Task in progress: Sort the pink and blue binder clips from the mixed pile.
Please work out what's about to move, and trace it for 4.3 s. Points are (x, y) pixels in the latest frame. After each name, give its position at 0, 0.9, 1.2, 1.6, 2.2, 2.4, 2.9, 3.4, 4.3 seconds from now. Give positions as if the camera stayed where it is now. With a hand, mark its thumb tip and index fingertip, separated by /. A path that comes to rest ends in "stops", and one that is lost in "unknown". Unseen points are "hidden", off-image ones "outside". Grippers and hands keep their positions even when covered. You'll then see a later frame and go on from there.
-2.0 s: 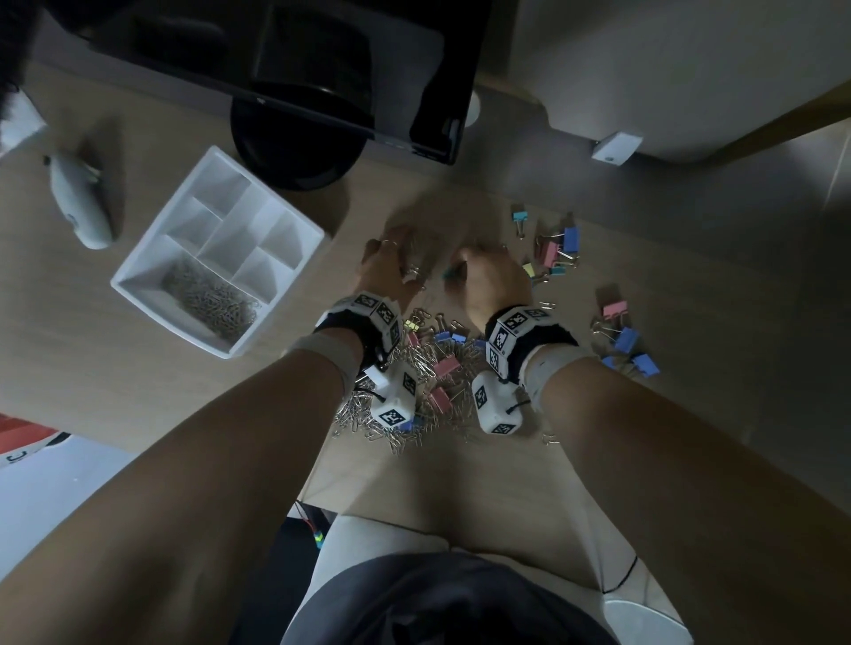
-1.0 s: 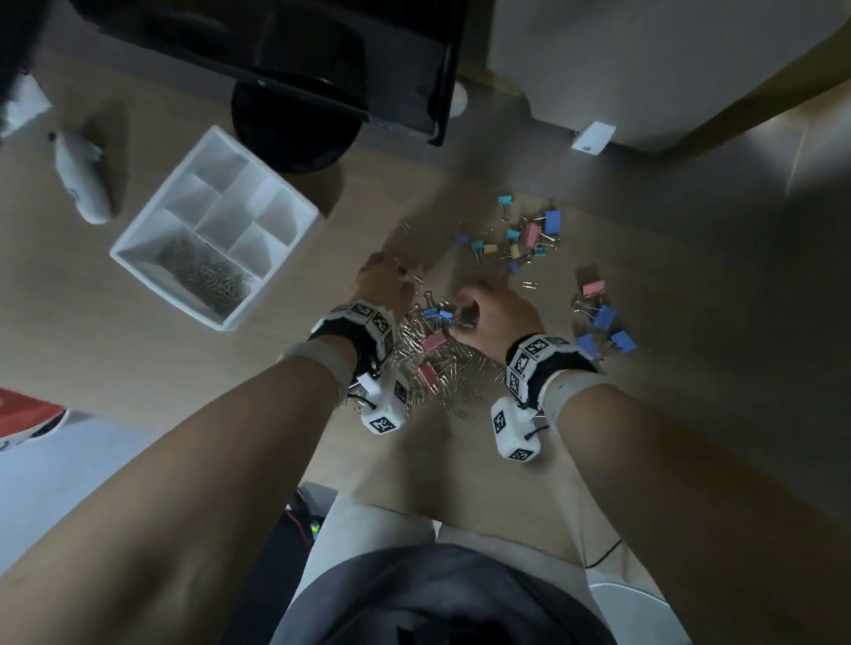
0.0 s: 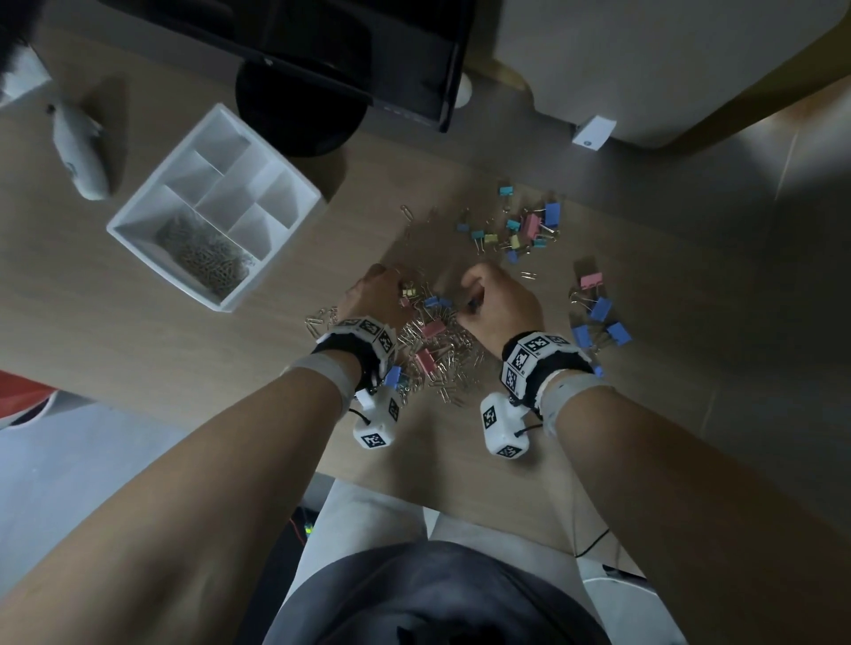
pink binder clip: (433, 328) (430, 322) (425, 317) hidden hidden hidden hidden hidden (555, 243)
small blue binder clip: (472, 303) (442, 313) (429, 311) (419, 321) (419, 320) (416, 317) (427, 312) (423, 314) hidden
left hand: (416, 310)/(408, 279) (400, 290)/(401, 290) (393, 285)/(388, 286) (375, 295)/(374, 293) (377, 290)/(377, 289) (368, 291)/(368, 289) (374, 284)/(374, 284) (365, 287)/(367, 286) (502, 236)/(489, 236)
right hand: (461, 313)/(464, 287) (430, 322)/(434, 307) (417, 326)/(427, 307) (424, 323)/(436, 301) (444, 303)/(453, 296) (422, 313)/(439, 301) (430, 304)/(449, 311) (418, 311)/(437, 316) (535, 233)/(540, 236)

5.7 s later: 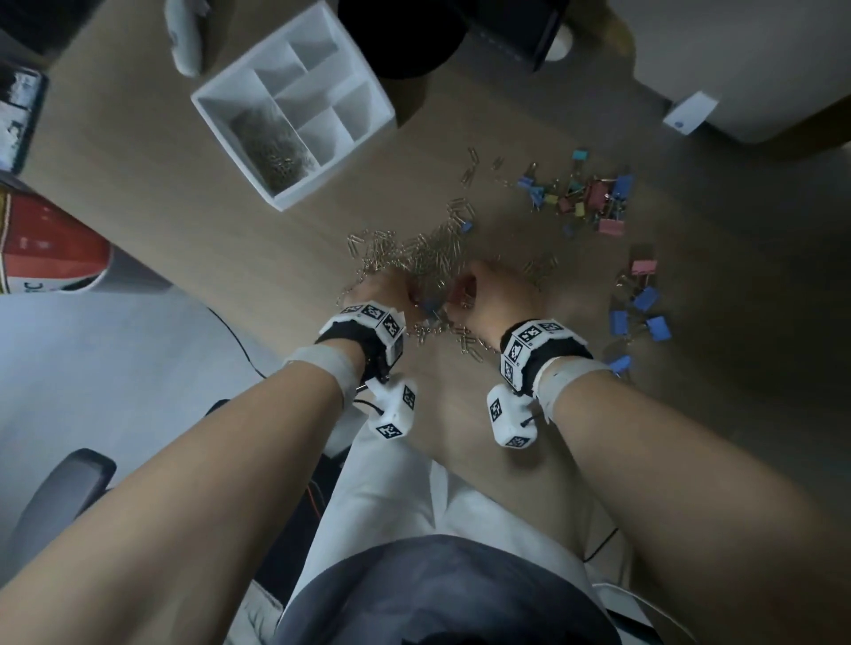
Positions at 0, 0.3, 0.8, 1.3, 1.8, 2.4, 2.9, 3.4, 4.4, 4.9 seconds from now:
pink binder clip: (461, 289) (472, 274) (517, 270) (536, 279) (519, 255) (500, 227) (567, 204) (552, 219) stops
blue binder clip: (429, 307) (434, 307) (447, 309) (455, 309) (425, 190) (435, 171) (435, 174) stops
small blue binder clip: (467, 227) (467, 227) (467, 227) (467, 227) (464, 225) hidden hidden (554, 238) stops
left hand: (436, 310)/(413, 306) (443, 325)/(426, 292) (453, 321)/(445, 307) (454, 317)/(450, 312) (429, 190)/(427, 190) (434, 168)/(427, 169) (429, 196)/(431, 188) (454, 240)/(462, 223) (474, 234)/(490, 183) (465, 244)/(477, 190)
right hand: (449, 307)/(462, 293) (463, 292)/(471, 267) (505, 267)/(513, 269) (522, 274)/(532, 275) (464, 225)/(478, 219) (488, 216)/(494, 207) (559, 202)/(567, 180) (510, 273)/(529, 251) (550, 269)/(563, 243) (538, 286)/(580, 239)

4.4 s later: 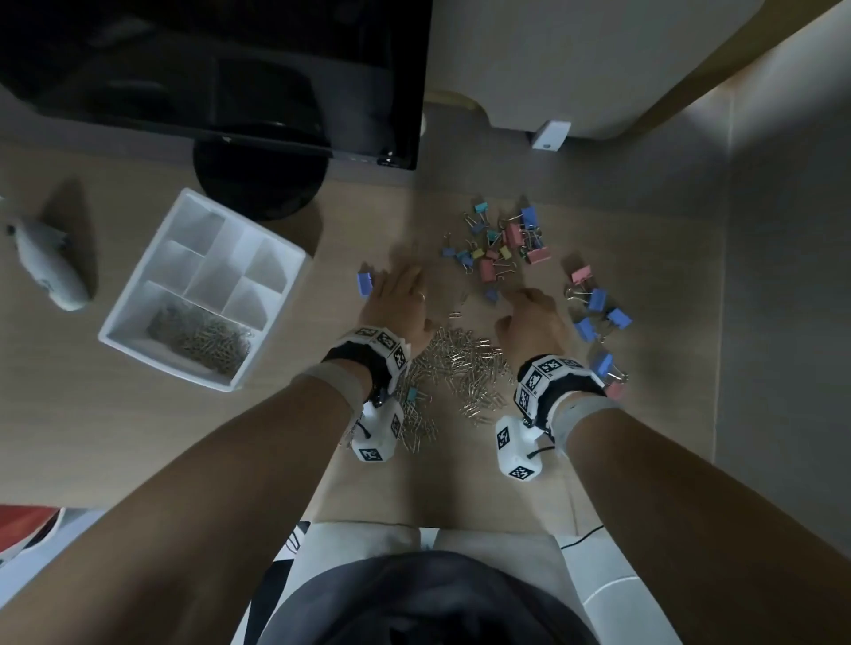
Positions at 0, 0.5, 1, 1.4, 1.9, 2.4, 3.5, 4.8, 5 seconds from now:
pile of silver paper clips: (452, 367) (452, 367) (452, 379) (436, 370) (449, 374) (429, 380) (435, 367) stops
small teal binder clip: (412, 394) (412, 394) (412, 394) (412, 394) (412, 394) (412, 392) hidden hidden (436, 257)
left hand: (430, 320)/(420, 268) (427, 332)/(412, 278) (432, 346)/(437, 326) (426, 311)/(424, 262) (422, 332)/(445, 320) (424, 400)/(404, 387) (420, 389)/(423, 381) (429, 282)/(422, 269) (405, 291)/(407, 282)
right hand: (511, 319)/(509, 289) (506, 334)/(520, 278) (481, 349)/(473, 338) (464, 333)/(453, 304) (485, 342)/(475, 324) (477, 373)/(471, 344) (513, 370)/(507, 338) (474, 326)/(486, 290) (458, 319)/(452, 299)

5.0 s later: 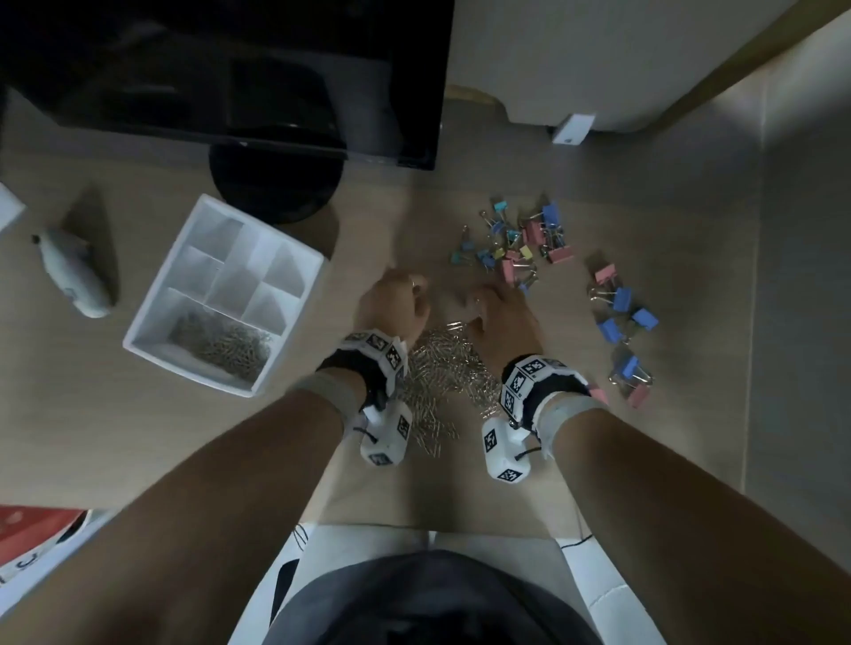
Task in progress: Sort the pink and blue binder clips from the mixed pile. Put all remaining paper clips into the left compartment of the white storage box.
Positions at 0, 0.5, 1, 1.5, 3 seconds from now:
pile of silver paper clips: (443, 372) (434, 390) (459, 388) (438, 386) (414, 395)
left hand: (424, 294)/(426, 285) (408, 342)/(413, 292) (440, 383)/(449, 347) (418, 403)/(403, 365) (348, 434)/(339, 431)
right hand: (478, 321)/(472, 301) (458, 346)/(449, 331) (486, 381)/(481, 353) (463, 391)/(494, 367) (444, 390)/(473, 359)

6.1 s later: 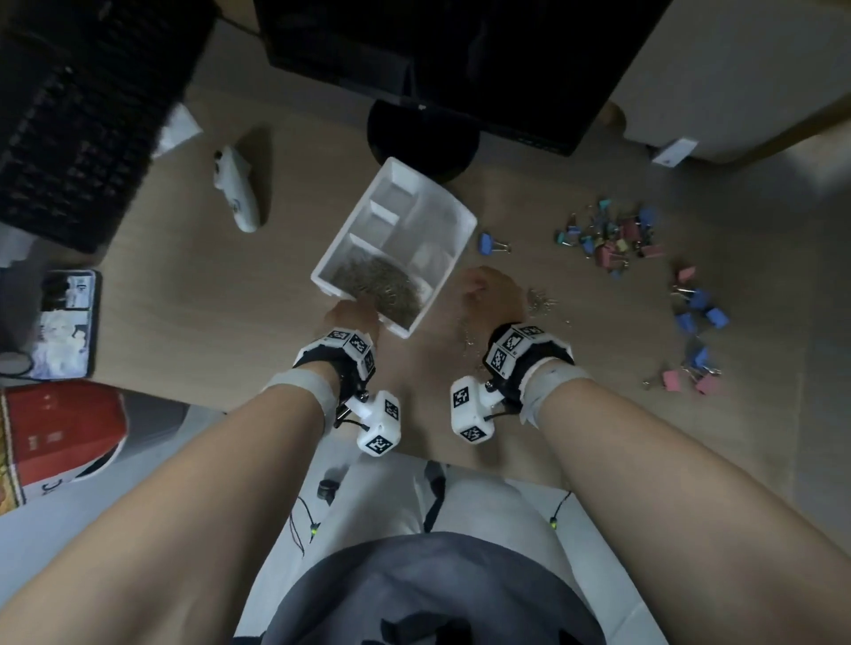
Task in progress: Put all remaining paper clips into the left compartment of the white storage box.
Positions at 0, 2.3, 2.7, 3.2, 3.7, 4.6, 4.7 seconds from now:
pile of silver paper clips: (487, 317) (475, 344) (475, 344) (492, 362) (474, 330) (456, 324) (449, 318)
left hand: (370, 340)/(354, 307) (366, 329)/(340, 316) (396, 304)/(376, 335) (388, 308)/(360, 332) (388, 306)/(374, 341) (362, 298)/(360, 327) (363, 297)/(363, 329)
right hand: (468, 294)/(458, 281) (502, 311)/(541, 283) (514, 317)/(559, 295) (528, 348)/(576, 343) (444, 352)/(515, 340) (463, 331)/(459, 319) (431, 310)/(431, 301)

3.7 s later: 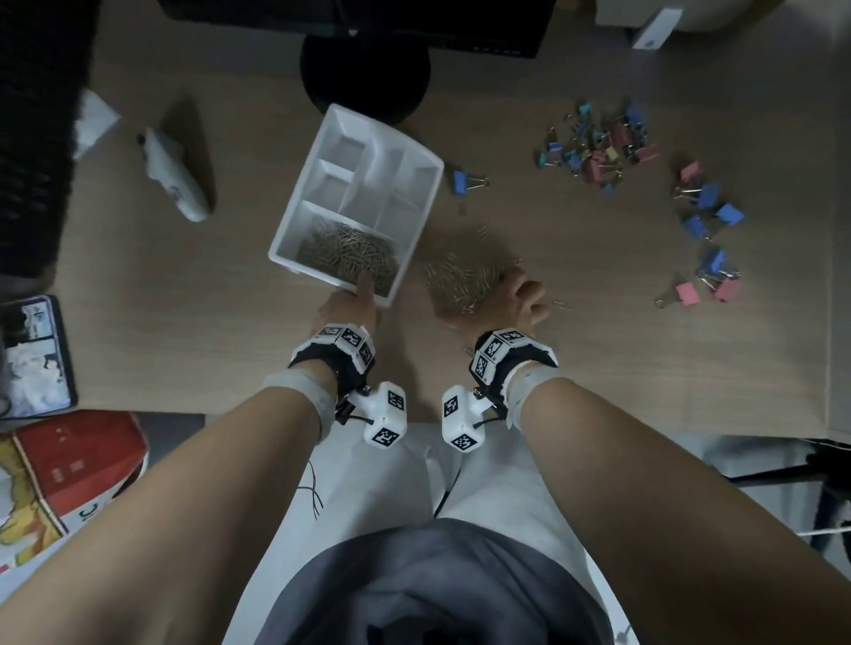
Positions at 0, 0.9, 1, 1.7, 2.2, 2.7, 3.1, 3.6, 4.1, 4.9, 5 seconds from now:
pile of silver paper clips: (465, 279) (443, 276) (433, 271) (451, 284) (449, 303) (468, 316) (468, 316) (468, 316) (468, 316) (479, 332) (477, 334)
left hand: (367, 271)/(362, 313) (336, 268)/(342, 300) (336, 266)/(345, 301) (331, 266)/(347, 296) (331, 264)/(348, 293) (341, 257)/(366, 302) (341, 280)/(343, 304) (300, 258)/(316, 280) (330, 250)/(341, 299) (406, 330)/(395, 314) (403, 333)/(393, 310)
right hand: (436, 310)/(512, 282) (453, 282)/(446, 270) (413, 266)/(412, 257) (438, 279)/(471, 228) (448, 281)/(448, 270) (488, 269)/(487, 268) (453, 273)/(454, 262) (353, 231)/(349, 237) (454, 252)/(461, 206) (445, 296)/(424, 258) (438, 291)/(414, 253)

